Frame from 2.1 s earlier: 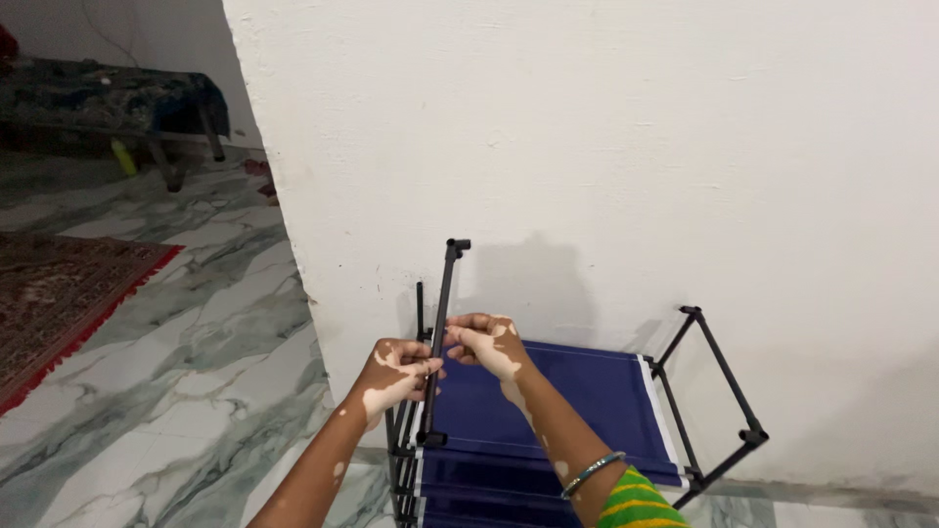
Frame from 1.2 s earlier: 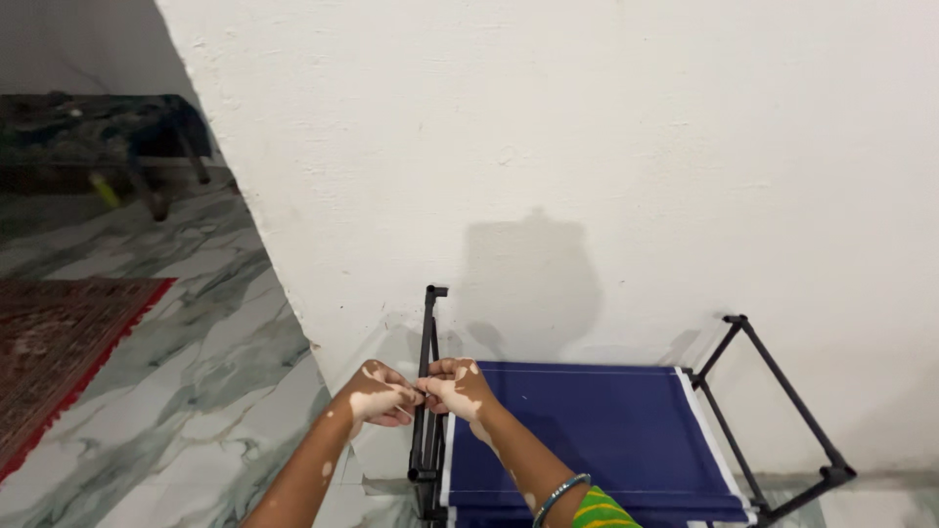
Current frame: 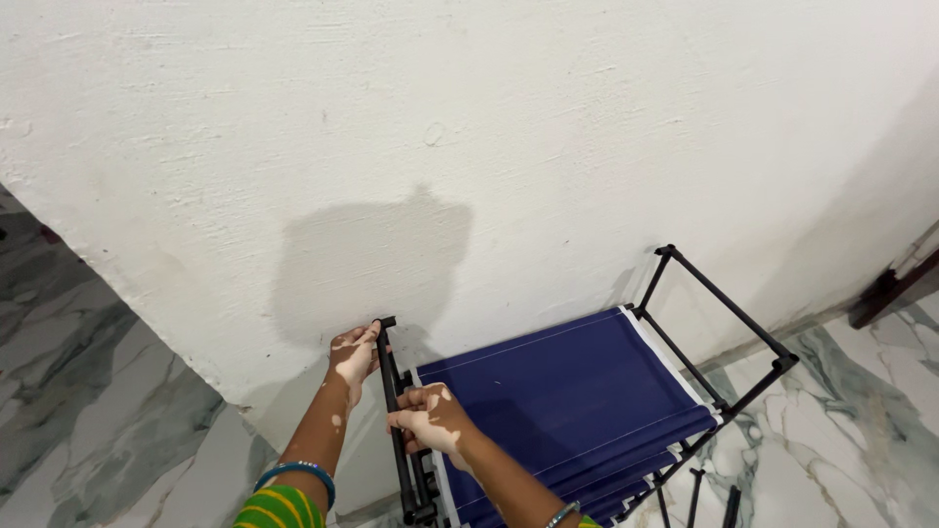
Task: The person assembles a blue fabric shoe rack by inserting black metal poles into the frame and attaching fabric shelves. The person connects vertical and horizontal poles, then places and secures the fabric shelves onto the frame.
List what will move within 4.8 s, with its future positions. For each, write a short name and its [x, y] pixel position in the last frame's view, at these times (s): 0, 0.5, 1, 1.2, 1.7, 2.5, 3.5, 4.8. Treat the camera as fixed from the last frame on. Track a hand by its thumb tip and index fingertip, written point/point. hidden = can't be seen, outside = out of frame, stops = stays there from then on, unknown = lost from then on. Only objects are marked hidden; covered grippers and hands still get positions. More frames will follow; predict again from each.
black pole with corner connectors: [396, 419] [394, 423] [395, 424] [398, 426] [402, 413] [379, 415] [382, 428] [376, 422]
left hand: [378, 323]/[380, 329] [378, 326]/[381, 332] [381, 327]/[384, 332] [383, 327]/[387, 331] [389, 321]/[389, 330] [371, 433]/[405, 438] [364, 466]/[403, 472] [411, 440]/[390, 458]
right hand: [389, 417]/[391, 425] [389, 416]/[389, 423] [392, 419]/[393, 428] [393, 418]/[393, 427] [389, 437]/[397, 453] [384, 512]/[369, 467] [386, 518]/[395, 456] [392, 522]/[392, 508]

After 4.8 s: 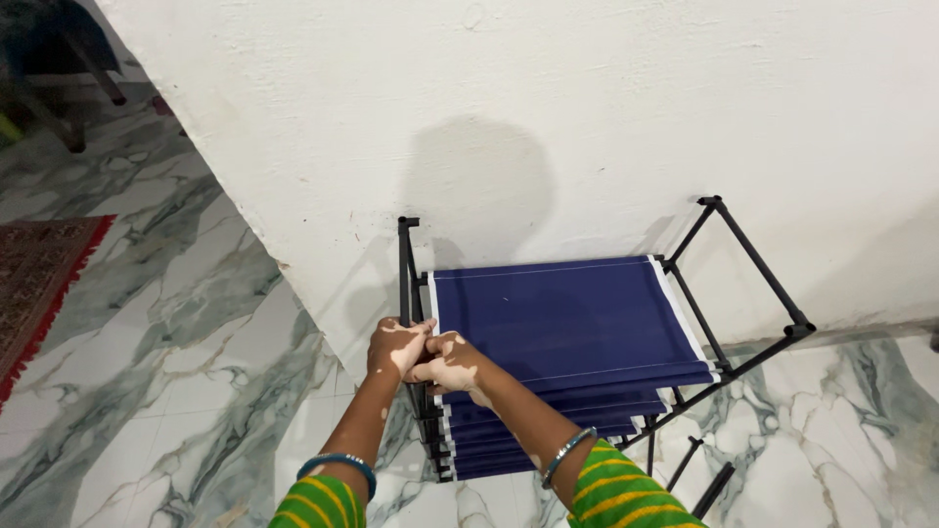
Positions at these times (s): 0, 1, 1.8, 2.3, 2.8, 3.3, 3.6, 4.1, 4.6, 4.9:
black pole with corner connectors: [405, 298] [420, 303] [434, 309] [433, 311] [438, 307] [452, 284] stops
left hand: [434, 321]/[414, 335] [430, 258]/[401, 240] [436, 248]/[436, 221] [434, 249]/[433, 221] [445, 250]/[446, 226] [566, 238]/[570, 220] [660, 229]/[674, 206] [707, 222]/[735, 184] [708, 229]/[725, 195] [665, 258]/[673, 224]
right hand: [408, 374]/[409, 367] [415, 371]/[429, 329] [394, 390]/[404, 365] [394, 398]/[414, 371] [419, 362]/[427, 350] [613, 285]/[617, 287] [739, 260]/[745, 256] [748, 262]/[784, 234] [743, 265]/[779, 239] [728, 260]/[755, 230]

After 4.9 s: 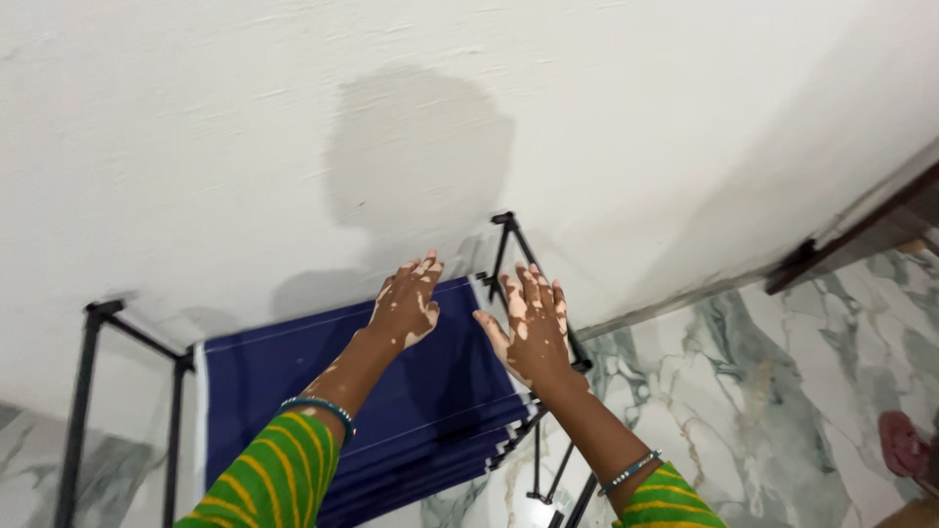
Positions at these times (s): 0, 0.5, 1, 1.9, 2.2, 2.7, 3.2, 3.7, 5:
left hand: [431, 306]/[438, 263] [304, 405]/[284, 369] [275, 429]/[251, 396] [292, 412]/[263, 376] [401, 430]/[402, 388] [305, 367]/[267, 332] [270, 355]/[213, 344] [280, 369]/[236, 342] [334, 433]/[318, 423]
right hand: [478, 315]/[506, 274] [444, 371]/[475, 328] [305, 469]/[315, 416] [381, 417]/[397, 367] [414, 397]/[420, 356] [398, 376]/[414, 332] [456, 328]/[493, 305] [428, 349]/[453, 314] [400, 435]/[416, 395]

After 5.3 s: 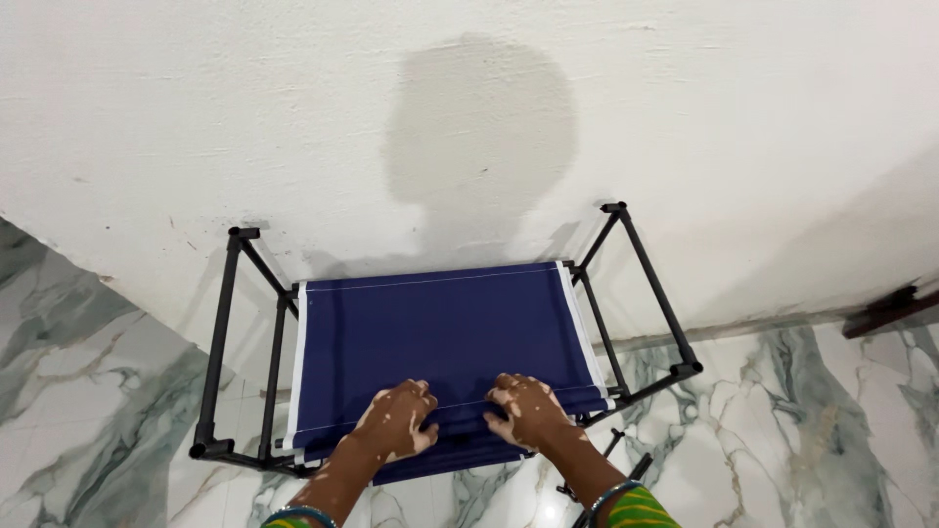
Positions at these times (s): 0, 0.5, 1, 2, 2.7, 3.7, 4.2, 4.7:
blue fabric shelf with rods: [445, 352] [441, 348] [435, 268] [417, 243] [442, 218] [523, 258] [504, 254] [492, 254]
left hand: [432, 431]/[427, 412] [422, 410]/[429, 391] [419, 276]/[413, 269] [374, 199]/[377, 168] [421, 276]/[418, 251] [431, 196]/[412, 186] [473, 217]/[464, 189] [495, 201]/[479, 207]
right hand: [489, 418]/[494, 401] [487, 395]/[479, 382] [504, 346]/[504, 336] [478, 258]/[449, 281] [483, 216]/[448, 213] [583, 257]/[557, 240] [591, 295]/[595, 299] [702, 246]/[698, 248]

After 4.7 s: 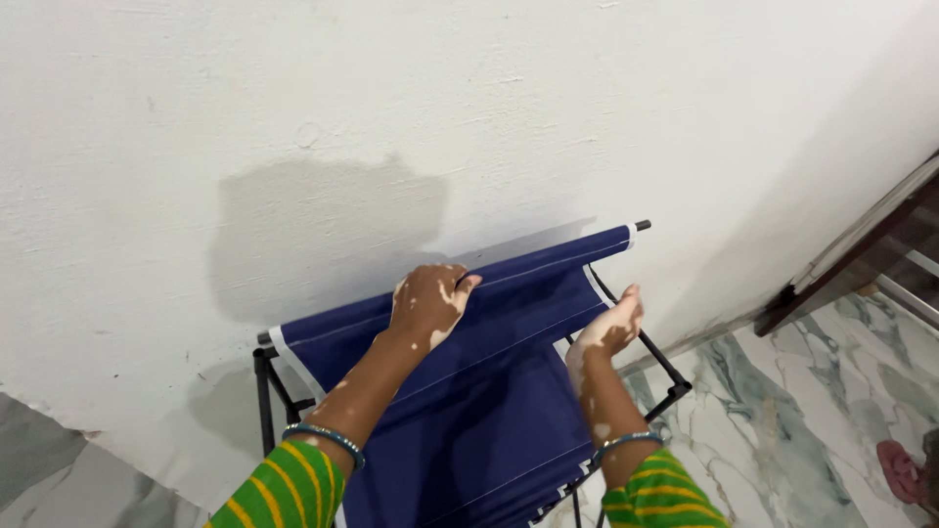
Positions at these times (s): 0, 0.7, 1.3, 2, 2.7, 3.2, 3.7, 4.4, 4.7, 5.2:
blue fabric shelf with rods: [462, 326] [458, 338] [469, 360] [486, 342] [509, 340] [505, 343] stops
left hand: [480, 277]/[463, 284] [485, 284]/[469, 286] [485, 318]/[483, 317] [489, 297]/[494, 286] [507, 297]/[490, 290] [566, 283]/[551, 279] [607, 277]/[604, 266] [599, 278]/[602, 266] stops
right hand: [632, 289]/[627, 292] [639, 258]/[671, 255] [640, 299]/[671, 300] [633, 288]/[635, 291] [603, 269]/[599, 276] [605, 272]/[596, 275] [610, 270]/[597, 274] [636, 274]/[637, 261] [627, 273]/[622, 271] [629, 273]/[623, 268]

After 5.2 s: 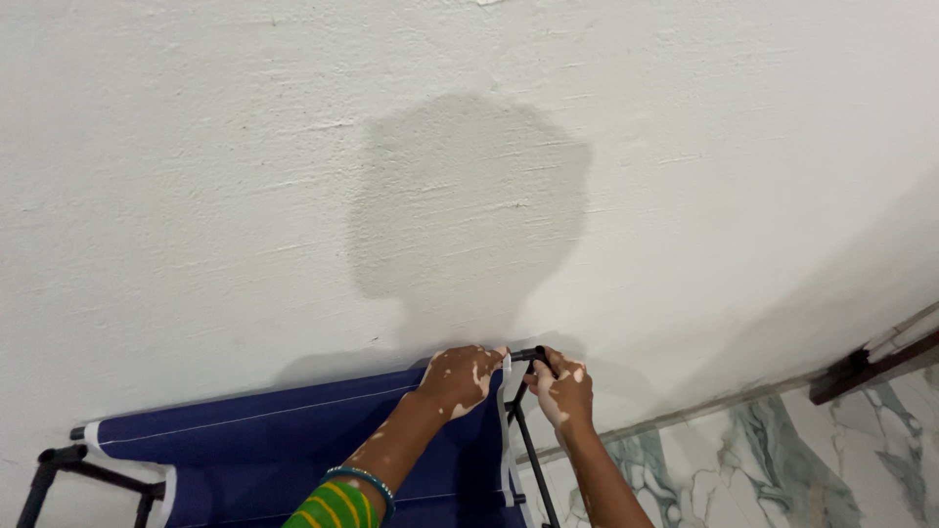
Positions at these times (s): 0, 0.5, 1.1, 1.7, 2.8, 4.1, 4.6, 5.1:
blue fabric shelf with rods: [320, 452] [308, 461] [326, 442] [329, 429] [220, 507] [231, 508] [230, 507] [241, 504]
left hand: [483, 370]/[502, 354] [489, 368]/[502, 358] [492, 356]/[508, 342] [374, 368]/[382, 346] outside outside outside outside
right hand: [539, 364]/[539, 350] [536, 365]/[539, 352] [539, 353]/[539, 340] [445, 359]/[455, 332] outside outside outside outside

